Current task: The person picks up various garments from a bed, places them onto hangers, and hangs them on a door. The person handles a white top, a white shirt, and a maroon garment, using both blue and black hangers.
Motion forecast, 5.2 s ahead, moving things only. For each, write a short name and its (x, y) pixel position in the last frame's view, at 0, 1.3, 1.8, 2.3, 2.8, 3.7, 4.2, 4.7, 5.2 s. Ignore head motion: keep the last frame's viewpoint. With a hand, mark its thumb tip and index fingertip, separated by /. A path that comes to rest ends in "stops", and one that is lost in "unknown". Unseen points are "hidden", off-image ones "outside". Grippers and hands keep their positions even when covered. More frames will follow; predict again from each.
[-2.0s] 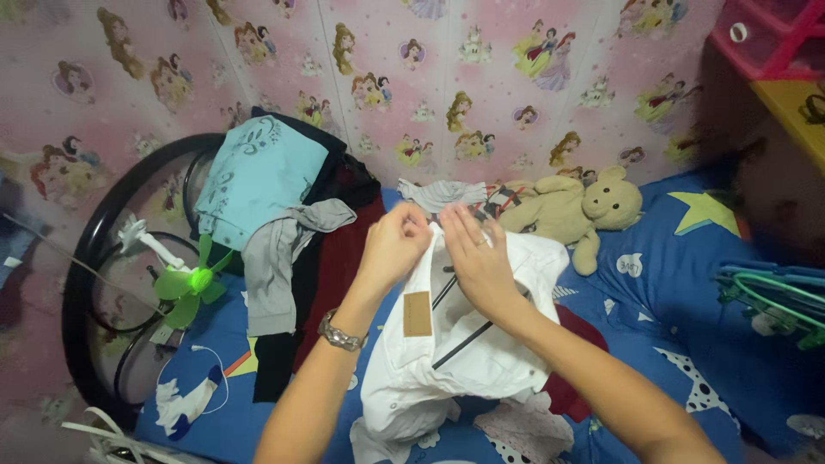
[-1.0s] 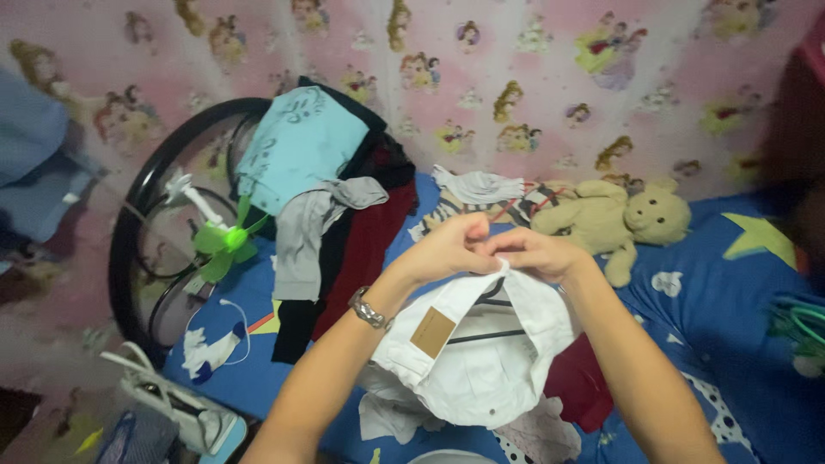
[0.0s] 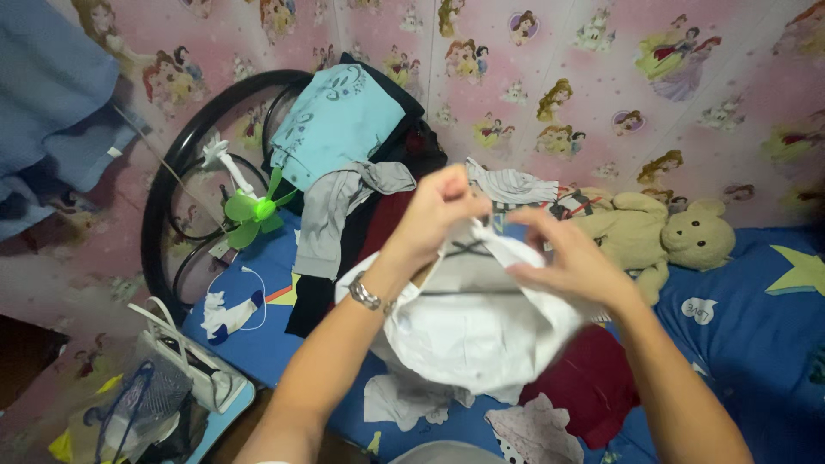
white pants with brown patch: (470, 320) (477, 310) (482, 321) (474, 313) (515, 234) (466, 239) (339, 304) outside hidden
black hanger: (472, 264) (493, 253) (493, 266) (509, 251) (570, 145) (473, 171) (266, 242) outside hidden
left hand: (492, 208)/(457, 200) (504, 227)/(515, 197) (497, 230)/(508, 233) (481, 256)/(496, 224) (407, 161)/(411, 161) (321, 223)/(323, 198) (260, 269)/(158, 241) unknown
right hand: (513, 275)/(510, 230) (511, 212)/(507, 205) (512, 219)/(507, 215) (538, 200)/(539, 196) (652, 66)/(650, 61) (507, 98)/(506, 95) (230, 150)/(233, 153) unknown

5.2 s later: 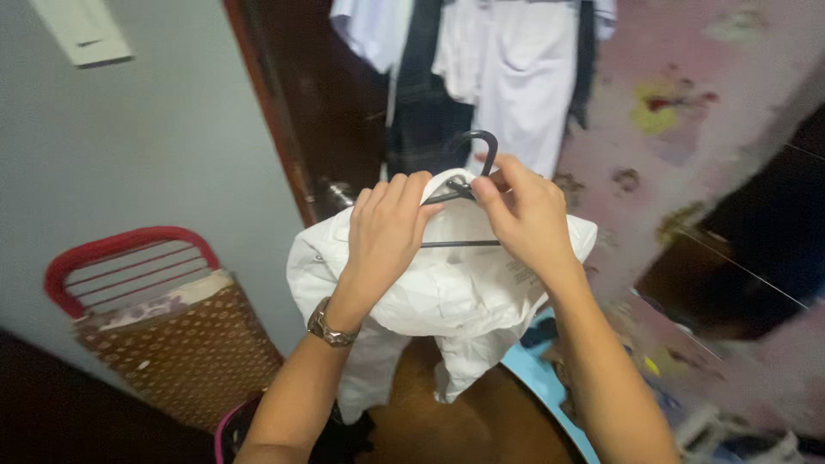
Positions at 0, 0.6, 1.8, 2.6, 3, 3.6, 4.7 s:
white pants with brown patch: (445, 284) (389, 258) outside outside outside outside outside
black hanger: (458, 213) (366, 182) outside outside outside outside outside
left hand: (440, 208)/(428, 180) (355, 176)/(335, 149) outside outside outside outside outside
right hand: (474, 187)/(483, 169) (374, 159)/(387, 153) outside outside outside outside outside

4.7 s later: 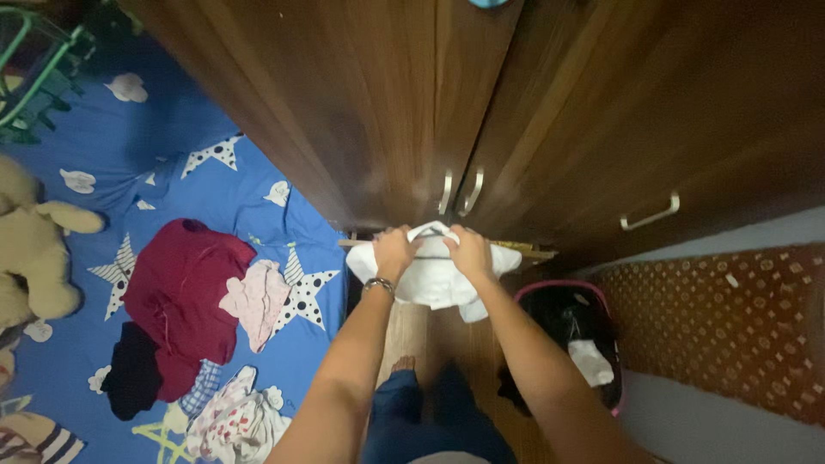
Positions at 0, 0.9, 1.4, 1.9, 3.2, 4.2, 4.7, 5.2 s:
white pants with brown patch: (433, 271) (369, 264) outside stops
black hanger: (433, 242) (409, 245) (409, 245) (409, 245) hidden hidden hidden hidden
maroon garment with white print: (187, 296) (187, 296) (187, 296) (187, 296) outside outside outside outside
left hand: (425, 243)/(410, 235) (398, 287)/(369, 252) (303, 328)/(269, 317) (221, 381)/(208, 382) (104, 383)/(98, 384) (44, 442)/(41, 438) outside (8, 452)/(2, 435)
right hand: (444, 242)/(451, 230) (407, 275)/(414, 240) (307, 319)/(294, 294) (223, 366)/(209, 351) (89, 388)/(93, 381) outside (45, 419)/(49, 431) (35, 389)/(23, 403)

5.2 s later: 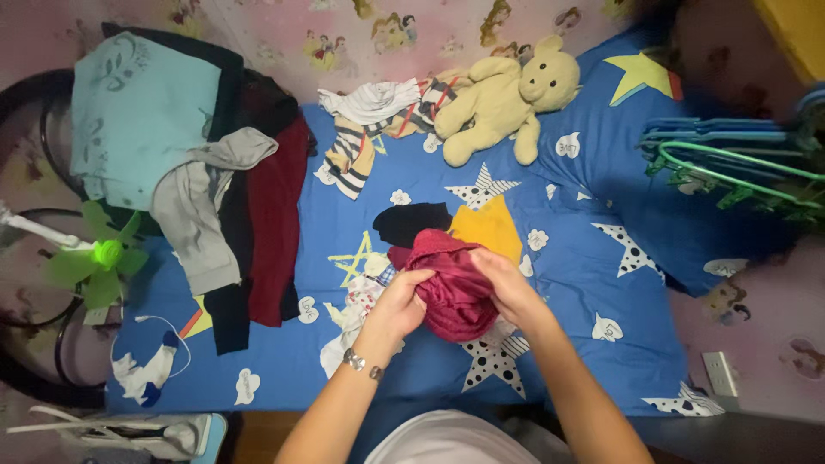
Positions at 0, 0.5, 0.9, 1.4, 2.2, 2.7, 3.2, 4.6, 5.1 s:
maroon garment with white print: (451, 286) (430, 296) (426, 291) (427, 277) (421, 272) (413, 288) (404, 283) (403, 303) (418, 313)
left hand: (428, 268)/(439, 257) (432, 288)/(426, 261) (414, 278)/(419, 266) (424, 284)/(416, 262) (397, 260)/(382, 241) (396, 273)/(415, 264) (389, 252)/(392, 244) (414, 311)/(427, 286) (398, 261)/(403, 253)
right hand: (472, 267)/(458, 256) (436, 299)/(422, 288) (454, 257)/(450, 261) (470, 243)/(455, 243) (449, 259)/(436, 247) (432, 257)/(430, 242) (418, 279)/(417, 261) (417, 292)/(402, 250) (414, 286)/(412, 265)

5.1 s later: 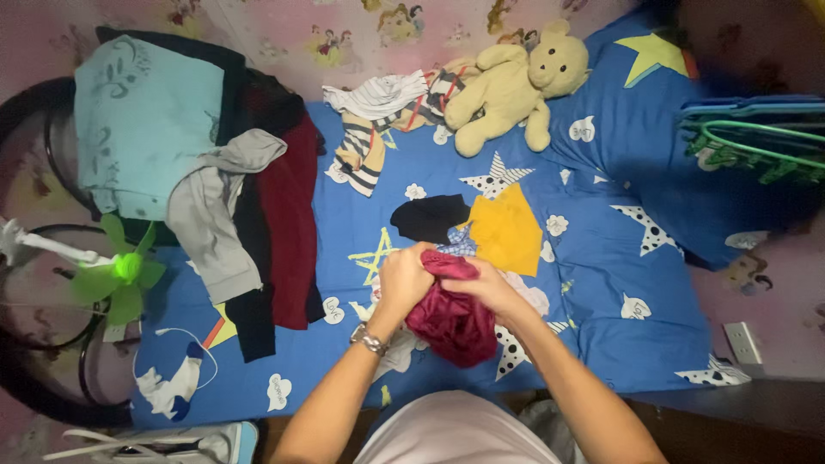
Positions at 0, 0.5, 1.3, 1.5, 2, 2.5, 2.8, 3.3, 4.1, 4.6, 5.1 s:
maroon garment with white print: (451, 309) (454, 286) (457, 292) (459, 291) (459, 298) (453, 301) (457, 325) (454, 290) (420, 263) (397, 268) (429, 267)
left hand: (429, 259)/(433, 251) (429, 277)/(426, 265) (459, 286)/(465, 265) (431, 268)/(434, 251) (459, 276)/(466, 263) (425, 268)/(427, 256) (450, 279)/(451, 267) (448, 289)/(448, 257) (360, 257)/(358, 250) (352, 232)/(363, 225) (420, 267)/(419, 254)
right hand: (450, 284)/(445, 262) (455, 264)/(460, 255) (464, 252)/(465, 243) (460, 278)/(455, 267) (474, 268)/(473, 251) (464, 294)/(453, 271) (483, 292)/(466, 287) (475, 259)/(479, 241) (580, 231)/(568, 224) (538, 228)/(538, 210) (461, 236)/(452, 229)

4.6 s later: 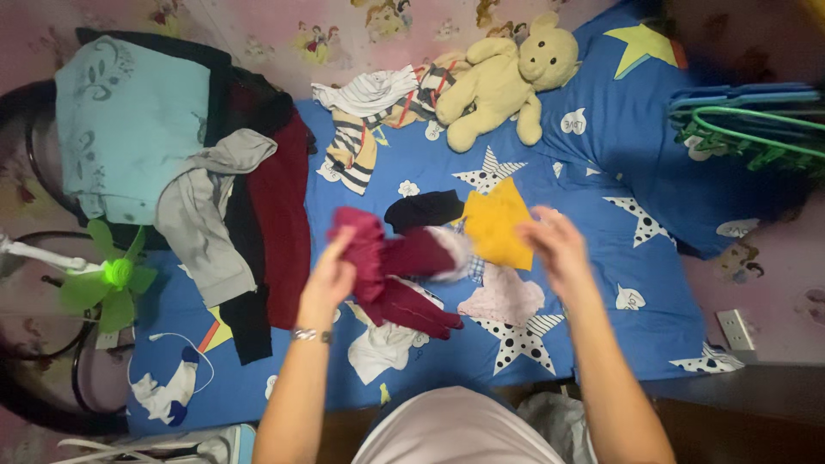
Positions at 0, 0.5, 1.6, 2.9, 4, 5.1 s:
maroon garment with white print: (393, 268) (425, 266) (428, 259) (448, 289) (452, 287) (446, 294)
left hand: (348, 232)/(359, 225) (415, 267)/(414, 254) (389, 216)/(398, 222) (442, 240)/(451, 238) (442, 264)/(433, 245) (414, 261)/(420, 228)
right hand: (535, 225)/(535, 207) (456, 235)/(448, 228) (463, 255)/(469, 248) (471, 282)/(464, 243) (476, 246)/(470, 235) (458, 283)/(447, 262)

